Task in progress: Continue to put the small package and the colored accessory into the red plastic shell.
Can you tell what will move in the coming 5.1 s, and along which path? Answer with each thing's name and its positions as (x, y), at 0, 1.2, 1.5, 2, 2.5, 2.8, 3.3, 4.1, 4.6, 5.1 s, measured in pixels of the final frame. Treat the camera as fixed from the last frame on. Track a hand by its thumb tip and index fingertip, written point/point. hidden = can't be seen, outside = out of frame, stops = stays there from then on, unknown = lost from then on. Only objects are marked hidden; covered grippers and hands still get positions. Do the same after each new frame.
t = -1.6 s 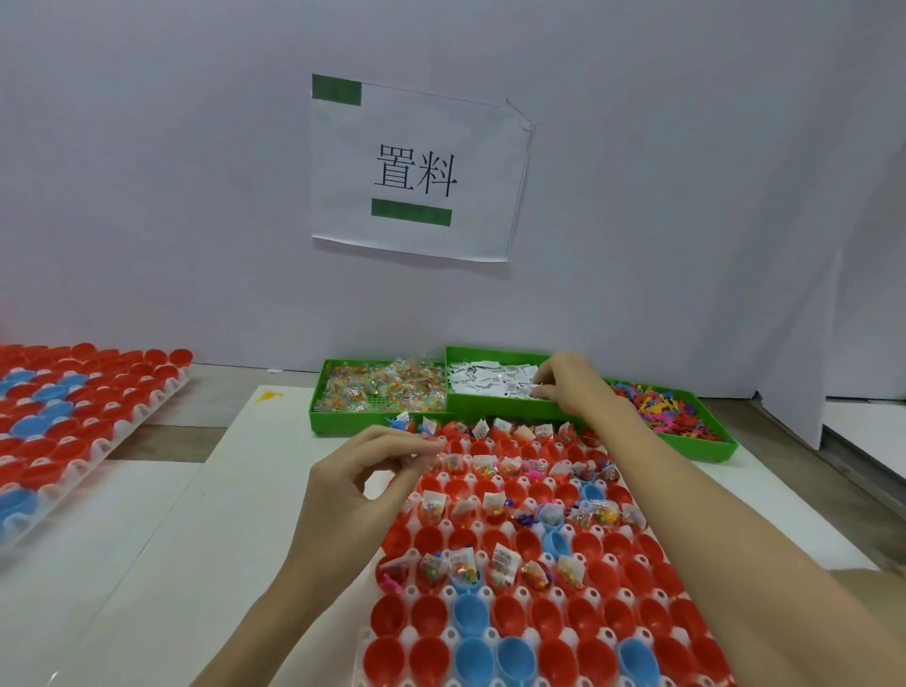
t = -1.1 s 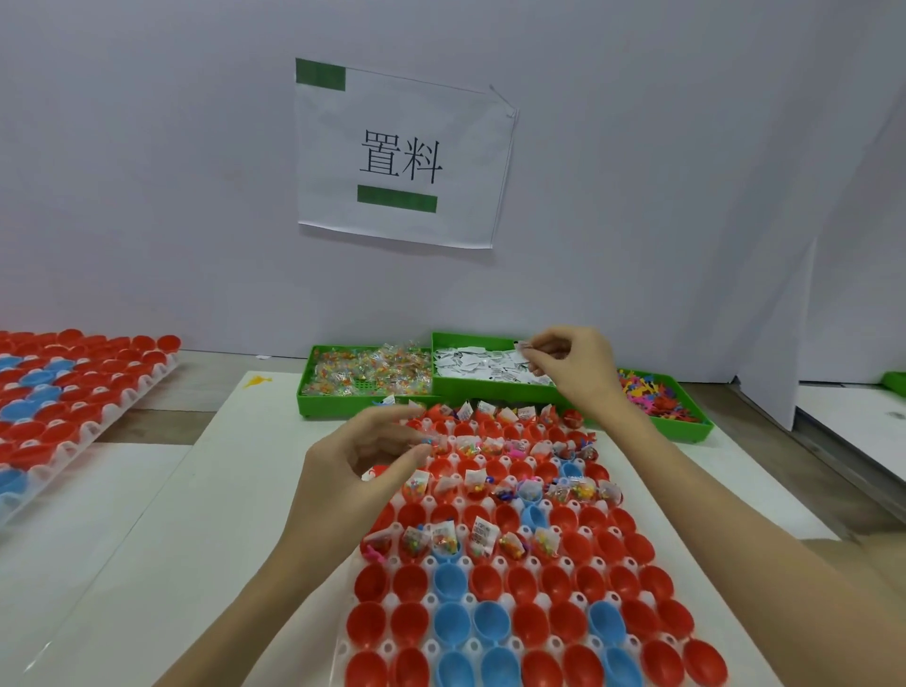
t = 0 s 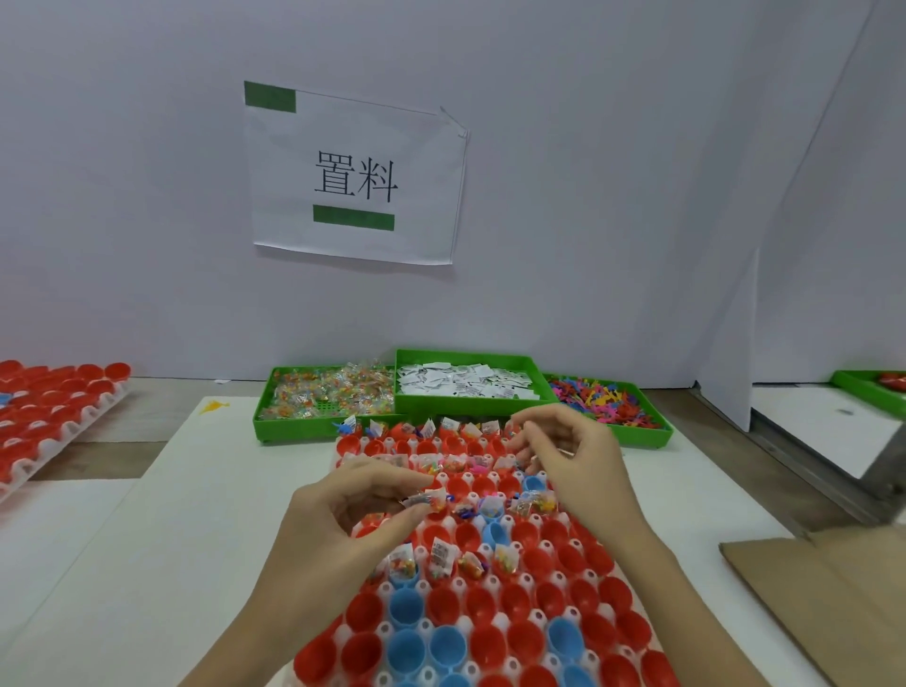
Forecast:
small clear package: (422, 501) (406, 496) (409, 501) (446, 507) (511, 506) (548, 539) (541, 554) hidden hidden (534, 559)
white paper slip: (416, 499) (404, 495) (408, 500) (444, 505) (509, 503) hidden hidden hidden hidden hidden
blue plastic accessory: hidden (574, 390) (575, 390) (493, 479) (521, 499) (552, 528) (540, 548) hidden hidden hidden
left hand: (428, 515)/(434, 479) (417, 505)/(423, 483) (420, 513)/(426, 489) (449, 525)/(447, 490) (520, 518)/(514, 495) (555, 538)/(547, 526) (540, 552)/(540, 538) (532, 540)/(554, 544) (548, 541)/(552, 541) (530, 497)/(527, 509)
right hand: (529, 431)/(515, 422) (574, 398)/(579, 387) (578, 396)/(578, 388) (497, 493)/(489, 469) (534, 499)/(520, 487) (558, 540)/(547, 523) (548, 547)/(534, 530) (562, 554)/(531, 537) (548, 558)/(530, 553) (545, 489)/(546, 513)

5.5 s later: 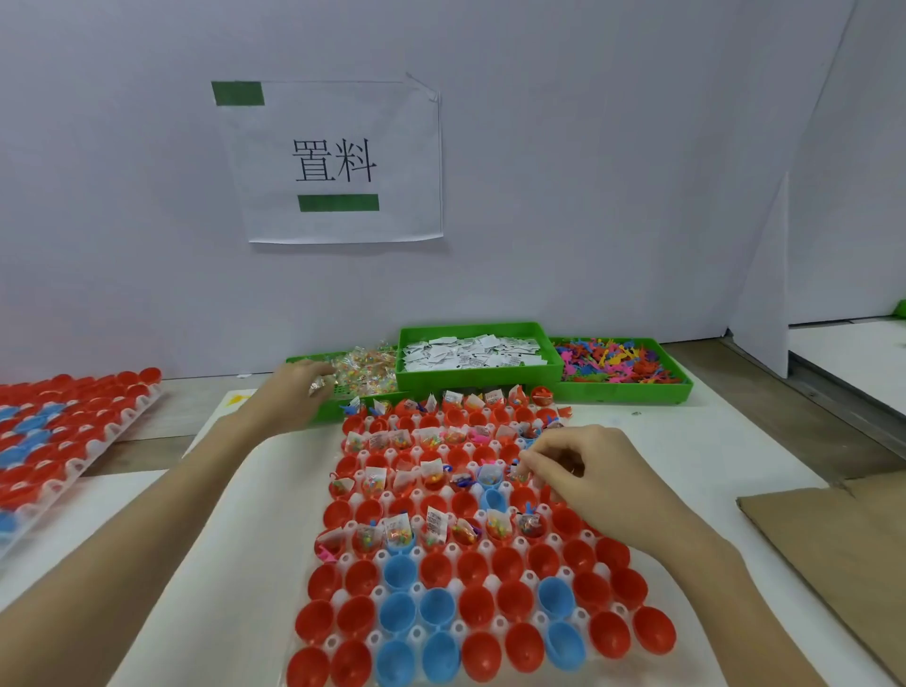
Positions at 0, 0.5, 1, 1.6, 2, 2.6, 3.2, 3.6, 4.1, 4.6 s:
small clear package: hidden (332, 380) (314, 383) (304, 390) (325, 443) (314, 448) (333, 462) (377, 494) (366, 491) (364, 490)
white paper slip: hidden hidden hidden hidden hidden (471, 344) (420, 420) (384, 494) (373, 493) (370, 492)
left hand: (329, 383)/(330, 372) (325, 392)/(331, 377) (315, 389)/(319, 384) (319, 387)/(309, 388) (327, 456)/(328, 444) (317, 455)/(322, 448) (338, 467)/(339, 459) (370, 500)/(370, 472) (363, 498)/(368, 476) (362, 499)/(367, 476)
right hand: (522, 451)/(524, 478) (516, 453)/(528, 486) (522, 448)/(524, 477) (544, 435)/(532, 457) (489, 360)/(477, 354) (470, 351)/(477, 359) (424, 433)/(423, 431) (389, 511)/(382, 504) (593, 358)/(594, 359) (569, 369)/(572, 369)

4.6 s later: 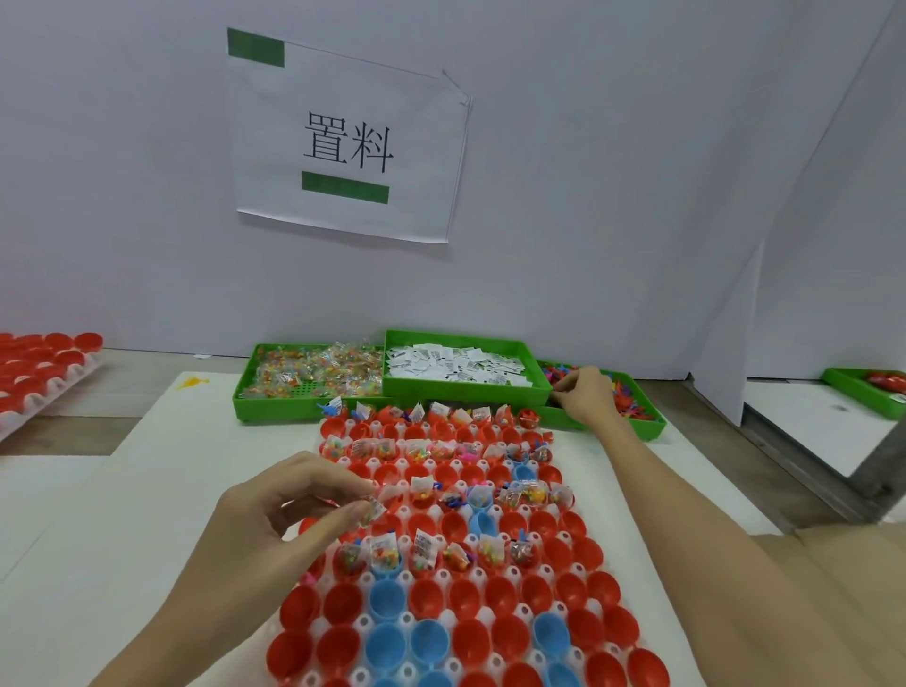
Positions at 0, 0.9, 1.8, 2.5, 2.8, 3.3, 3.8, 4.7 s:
small clear package: (371, 509) (418, 525) (564, 542) (565, 545) (561, 548) stops
white paper slip: (374, 510) (423, 526) hidden hidden hidden hidden hidden hidden
pink plastic accessory: hidden (501, 465) hidden hidden hidden hidden (561, 535) (561, 535)
left hand: (363, 517)/(373, 492) (407, 538)/(414, 509) (572, 538)/(573, 527) (577, 553)/(574, 537) (563, 545)/(567, 538) (570, 531)/(568, 532) (531, 492)/(525, 492) (283, 385)/(294, 385)
right hand: (553, 394)/(555, 394) (509, 474)/(503, 460) (577, 542)/(567, 530) (580, 546)/(563, 536) (575, 547)/(563, 539) (570, 537)/(557, 532) (569, 488)/(570, 511) (543, 466)/(539, 491)

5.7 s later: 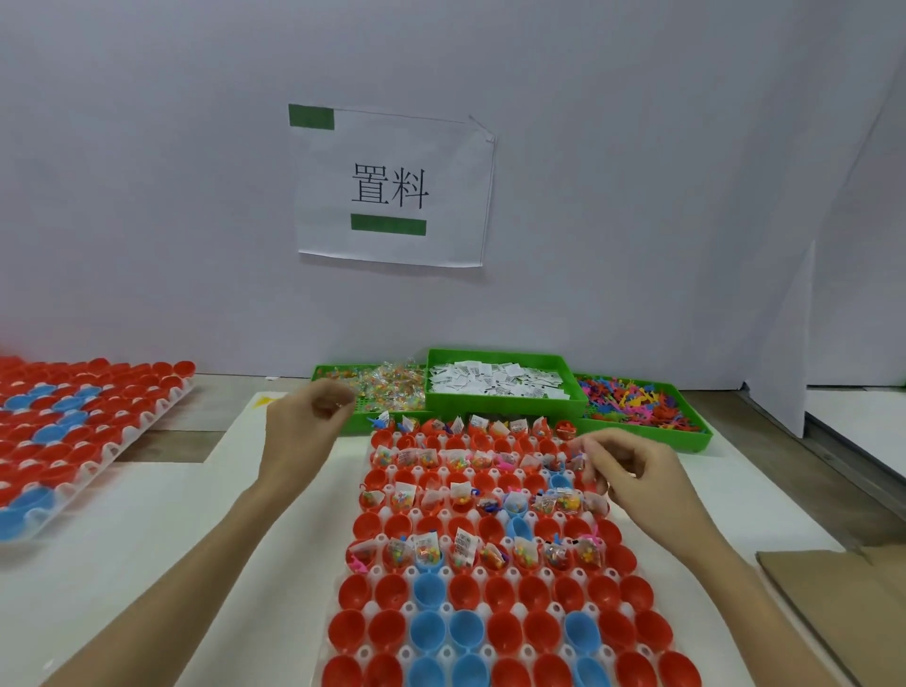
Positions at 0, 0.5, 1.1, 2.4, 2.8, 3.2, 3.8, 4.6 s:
small clear package: (351, 401) (385, 466) (375, 460) (408, 482) (410, 479) (408, 480) (424, 495) (637, 533)
white paper slip: hidden hidden (509, 363) (409, 479) (412, 476) (411, 479) (426, 493) (640, 535)
red plastic accessory: hidden hidden hidden hidden hidden (593, 400) (566, 425) hidden
left hand: (352, 407)/(353, 400) (384, 476)/(390, 455) (374, 468)/(381, 445) (403, 494)/(412, 468) (405, 495)/(414, 466) (403, 495)/(410, 468) (419, 510)/(428, 482) (634, 529)/(629, 519)
right hand: (587, 445)/(571, 449) (493, 377)/(490, 375) (512, 367)/(516, 384) (612, 404)/(609, 403) (606, 410)/(608, 410) (596, 399)/(601, 405) (575, 422)/(571, 411) (636, 524)/(629, 524)

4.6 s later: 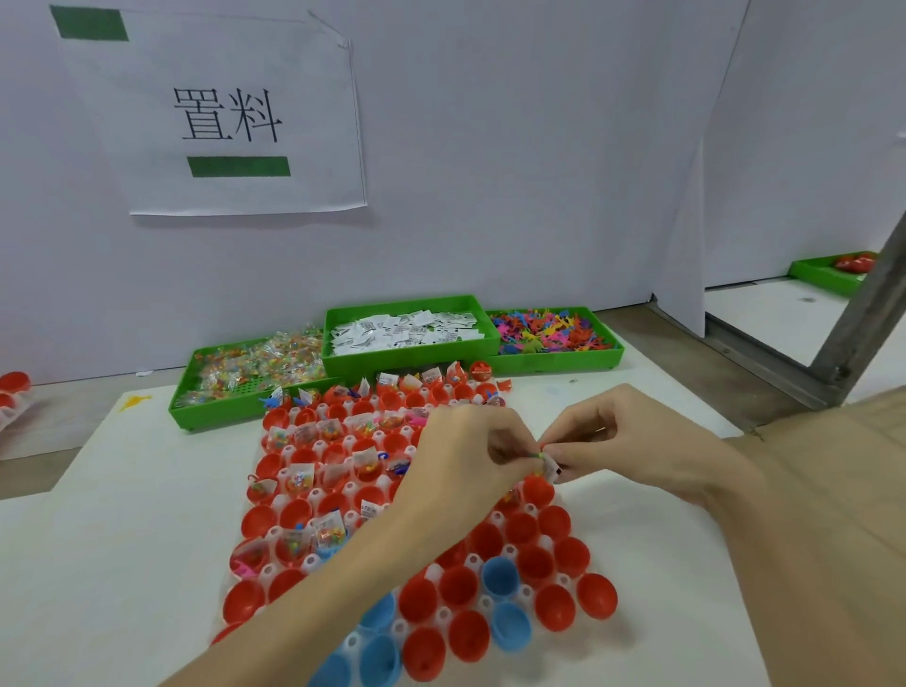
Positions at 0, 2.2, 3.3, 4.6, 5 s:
small clear package: (546, 465) (542, 492) hidden (534, 491) (534, 491)
left hand: (543, 461)/(538, 452) (534, 471)/(540, 474) (213, 374)/(204, 380) (260, 446)/(260, 423) (268, 446)/(259, 441)
right hand: (545, 456)/(538, 457) (554, 482)/(544, 484) (417, 438)/(410, 465) (398, 341)/(396, 334) (413, 324)/(418, 329)

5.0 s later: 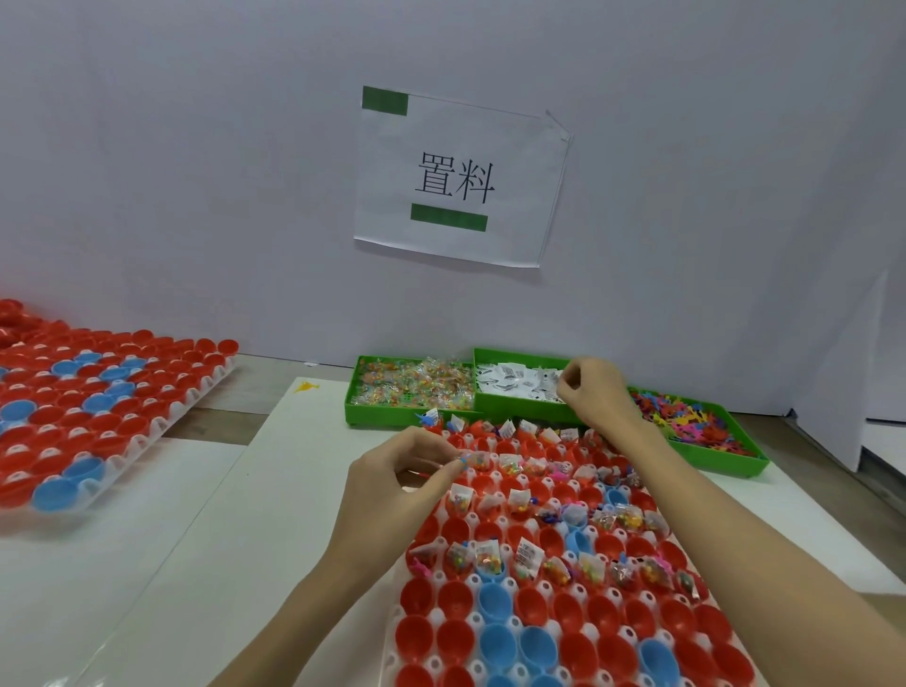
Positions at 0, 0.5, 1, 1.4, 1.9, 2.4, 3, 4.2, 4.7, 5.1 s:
small clear package: (466, 459) (477, 460) (529, 496) (514, 490) (511, 495) (518, 499) (538, 518) (422, 629) (417, 639) (413, 641)
white paper slip: (561, 377) (575, 388) (531, 490) (514, 487) (511, 492) (519, 498) hidden hidden hidden hidden
blue plastic accessory: hidden hidden hidden hidden hidden (657, 393) (541, 511) hidden hidden hidden
left hand: (464, 464)/(459, 457) (476, 469)/(473, 447) (518, 496)/(521, 474) (512, 498)/(523, 467) (503, 500)/(517, 478) (512, 505)/(524, 481) (528, 515)/(537, 493) (417, 640)/(418, 610) (407, 621)/(420, 597) (388, 630)/(418, 595)
right hand: (562, 383)/(565, 388) (578, 393)/(579, 385) (533, 498)/(526, 486) (657, 405)/(645, 402) (644, 429)/(642, 427) (667, 392)/(665, 393) (547, 510)/(543, 501) (434, 628)/(427, 610) (431, 633)/(436, 631) (425, 633)/(431, 636)

